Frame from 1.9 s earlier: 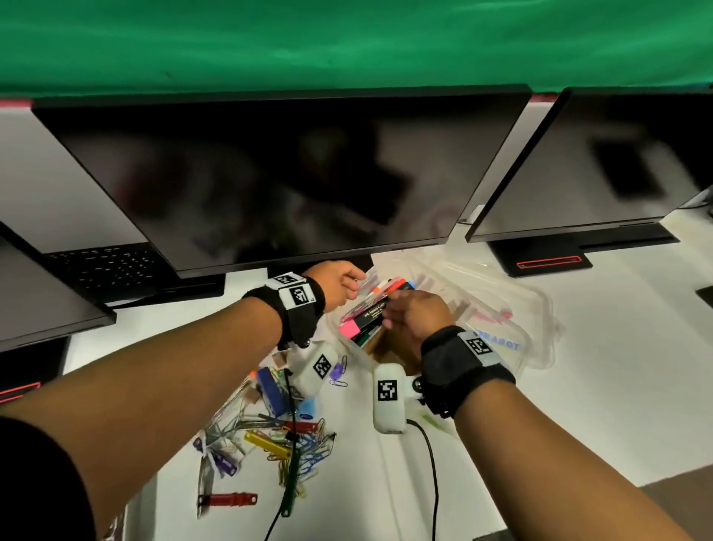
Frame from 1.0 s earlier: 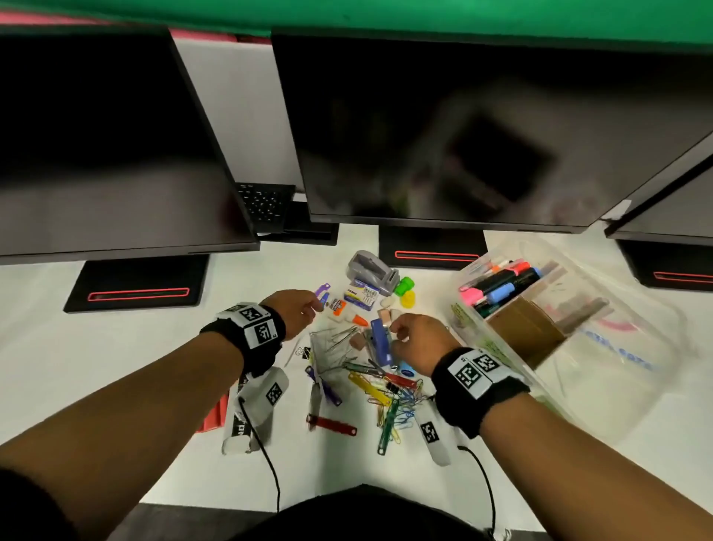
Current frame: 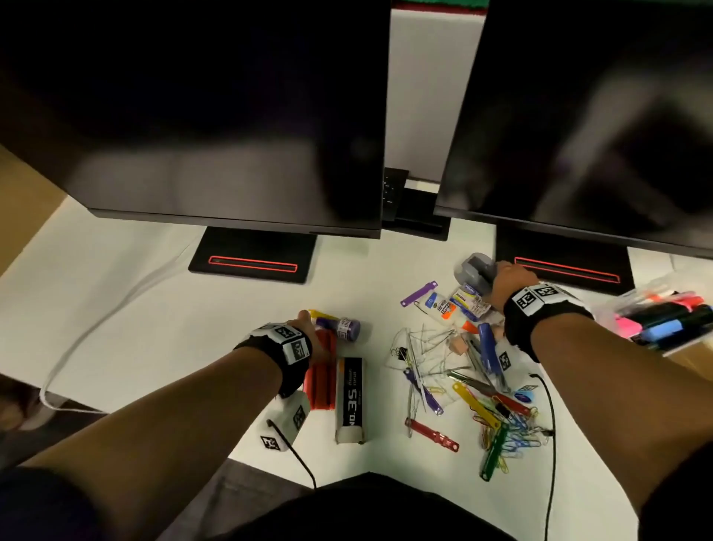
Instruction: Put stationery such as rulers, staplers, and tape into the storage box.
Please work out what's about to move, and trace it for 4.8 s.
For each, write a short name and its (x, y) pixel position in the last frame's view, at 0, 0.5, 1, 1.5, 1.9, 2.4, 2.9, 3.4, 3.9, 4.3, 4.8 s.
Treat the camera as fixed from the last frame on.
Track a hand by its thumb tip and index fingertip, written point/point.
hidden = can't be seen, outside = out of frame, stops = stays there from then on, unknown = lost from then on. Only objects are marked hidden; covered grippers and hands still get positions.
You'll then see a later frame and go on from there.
gray tape dispenser: (476, 272) (484, 286) (492, 273) (679, 328) outside outside outside stops
bunch of orange-red markers: (322, 374) (375, 358) (402, 311) (583, 328) (611, 376) (589, 392) (647, 381) outside outside outside outside
left hand: (340, 351)/(311, 331) (388, 347)/(385, 320) (409, 301)/(408, 277) (586, 314)/(591, 293) (631, 378)/(635, 352) (608, 395)/(613, 372) (670, 373)/(672, 351) outside (612, 384)/(624, 387) (614, 383)/(623, 386) (605, 352)/(617, 352)
right hand: (480, 298)/(499, 277) (490, 307)/(508, 295) (482, 289)/(508, 277) (671, 325)/(686, 325) outside outside outside outside outside outside outside

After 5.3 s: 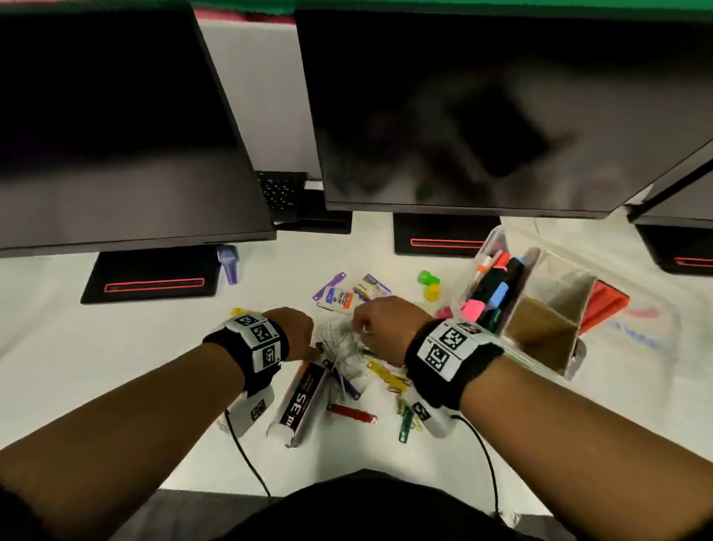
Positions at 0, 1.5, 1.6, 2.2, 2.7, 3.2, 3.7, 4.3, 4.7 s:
long black and white No. 35 staple box: (300, 403) (683, 321) (688, 330) (612, 338) (614, 333) stops
blue stapler: (394, 326) (394, 326) (394, 326) (394, 326) (394, 326) (394, 326) (384, 310) (623, 318) (584, 352)
left hand: (323, 356)/(300, 342) (528, 336)/(536, 304) (520, 340)/(524, 311) (511, 341)/(512, 324) (490, 307)/(497, 291) (350, 307)/(357, 299) (340, 316)/(349, 308) (493, 330)/(505, 302) (478, 323)/(482, 321)
right hand: (365, 329)/(355, 325) (701, 273)/(710, 278) (704, 288)/outside (601, 344)/(628, 329) (609, 329)/(637, 311) (411, 308)/(412, 303) (387, 296)/(395, 300) (619, 308)/(632, 317) (582, 352)/(574, 354)

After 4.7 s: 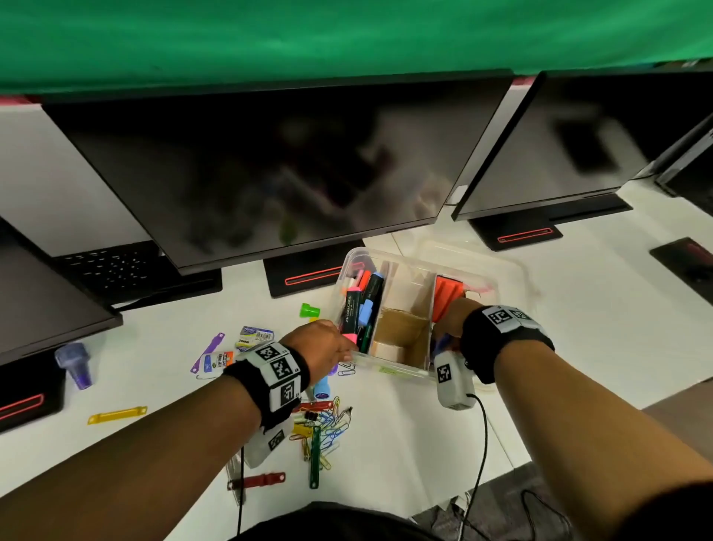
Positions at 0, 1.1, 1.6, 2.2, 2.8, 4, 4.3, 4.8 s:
small blue, white and yellow box: (255, 338) (255, 338) (250, 339) (246, 338) (397, 286) hidden hidden hidden
white glue bottle with orange cap: (217, 361) (236, 359) (241, 358) (219, 370) (312, 300) (403, 327) (435, 323) (461, 335)
left hand: (349, 346)/(355, 342) (219, 370)/(231, 362) (225, 370)/(240, 341) (208, 377)/(214, 363) (323, 312)/(329, 291) (414, 337)/(407, 276) (397, 338)/(401, 298) (365, 347)/(351, 284)
right hand: (441, 341)/(436, 344) (272, 378)/(277, 377) (262, 343)/(260, 330) (246, 353)/(263, 328) (405, 295)/(391, 273) (408, 309)/(400, 302) (447, 299)/(452, 302) (466, 317)/(466, 317)

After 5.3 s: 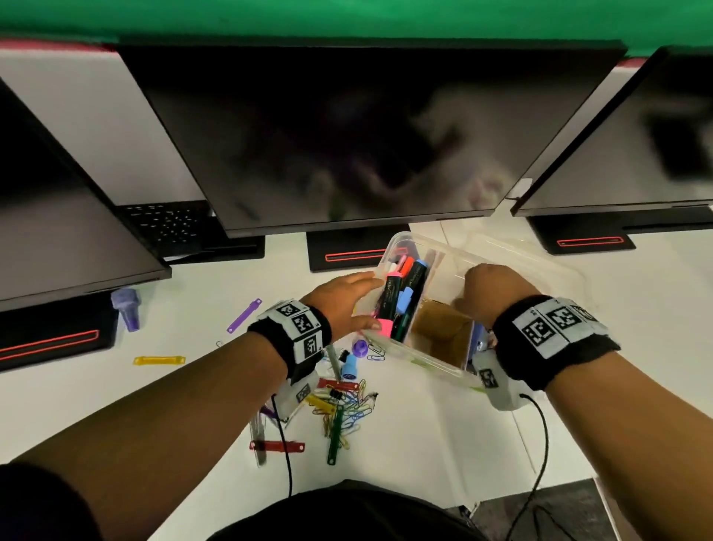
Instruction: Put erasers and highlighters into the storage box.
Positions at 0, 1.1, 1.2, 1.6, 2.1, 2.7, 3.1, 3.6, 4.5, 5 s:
purple glue bottle: (126, 308) (126, 308) (122, 302) (138, 304) (245, 312) (429, 297) (505, 344) (503, 356) (498, 378) (498, 378)
light blue pin-shaped eraser: (350, 366) (350, 366) (350, 366) (340, 364) (332, 357) (345, 368) stops
left hand: (381, 321)/(382, 274) (158, 347)/(162, 315) (145, 342)/(147, 311) (163, 337)/(155, 322) (245, 296)/(242, 294) (381, 293)/(391, 279) (374, 337)/(382, 339) (373, 333)/(384, 335) (260, 357)/(278, 350) (323, 362)/(335, 352)
right hand: (453, 302)/(470, 302) (352, 387)/(367, 360) (337, 383)/(351, 363) (333, 368)/(341, 351) (317, 364)/(314, 349) (408, 298)/(411, 297) (504, 344)/(504, 347) (494, 358)/(500, 353) (345, 360)/(333, 328) (359, 359)/(351, 354)

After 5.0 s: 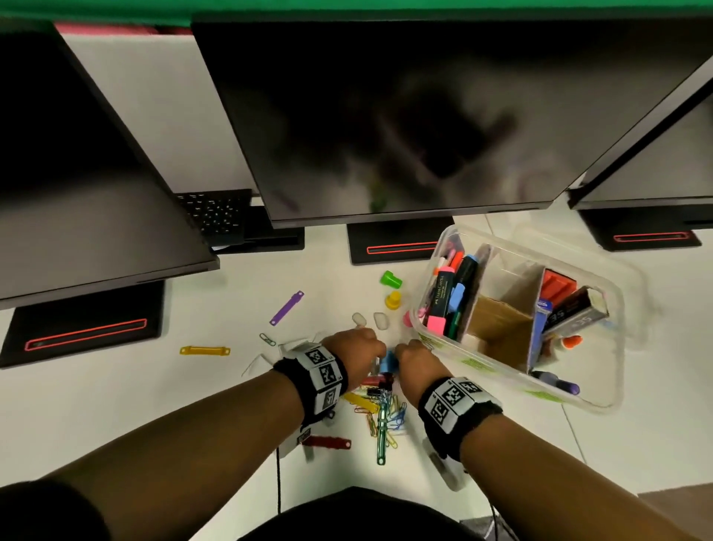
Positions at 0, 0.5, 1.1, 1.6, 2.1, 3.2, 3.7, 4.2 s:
purple pin-shaped eraser: hidden (442, 357) (506, 334) (470, 336) stops
light blue pin-shaped eraser: (388, 363) (400, 367) (479, 318) (470, 345) (470, 345) hidden hidden hidden
green pin-shaped eraser: (391, 280) (391, 280) (391, 280) (392, 280) (395, 289) (367, 300) (403, 310) (477, 346)
yellow pin-shaped eraser: (393, 300) (393, 300) (393, 300) (393, 300) hidden (375, 312) (423, 307) (499, 328)
pink pin-shaped eraser: (409, 319) hidden hidden hidden hidden (369, 342) (391, 348) (462, 325)
left hand: (371, 359)/(382, 349) (399, 372)/(403, 354) (492, 324)/(501, 311) (389, 272)/(397, 268) (411, 326)/(411, 280) (394, 322)/(390, 308) (427, 323)/(414, 298) (488, 293)/(474, 280)
right hand: (409, 357)/(398, 351) (435, 352)/(436, 348) (507, 338)/(500, 322) (483, 335)/(485, 340) (491, 333)/(487, 348) (389, 328)/(395, 273) (420, 315)/(416, 296) (511, 331)/(519, 293)

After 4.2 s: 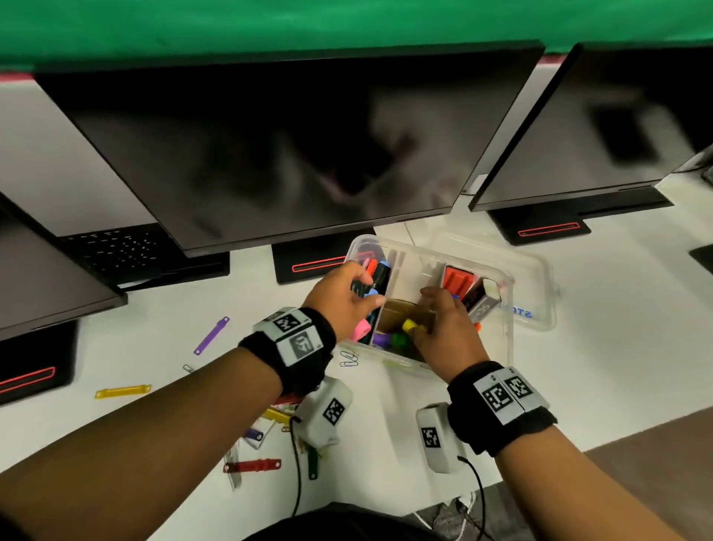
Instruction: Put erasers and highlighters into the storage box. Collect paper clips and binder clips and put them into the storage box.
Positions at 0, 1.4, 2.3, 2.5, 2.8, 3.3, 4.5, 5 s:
pink pin-shaped eraser: (362, 328) hidden hidden hidden hidden hidden hidden (383, 340)
small peach eraser: hidden (264, 359) hidden hidden hidden (267, 355) (401, 338) hidden
small white eraser: (307, 338) (307, 338) (295, 339) (291, 341) (300, 339) (316, 336) hidden hidden
left hand: (383, 295)/(371, 285) (238, 378)/(262, 356) (262, 351)/(269, 348) (255, 357)/(268, 346) (251, 361)/(262, 348) (253, 359)/(263, 344) (404, 337)/(410, 323) (261, 343)/(276, 329)
right hand: (414, 328)/(419, 292) (296, 362)/(282, 348) (292, 338)/(279, 325) (290, 339)/(284, 330) (270, 331)/(278, 322) (289, 333)/(287, 321) (433, 344)/(422, 340) (400, 338)/(392, 339)

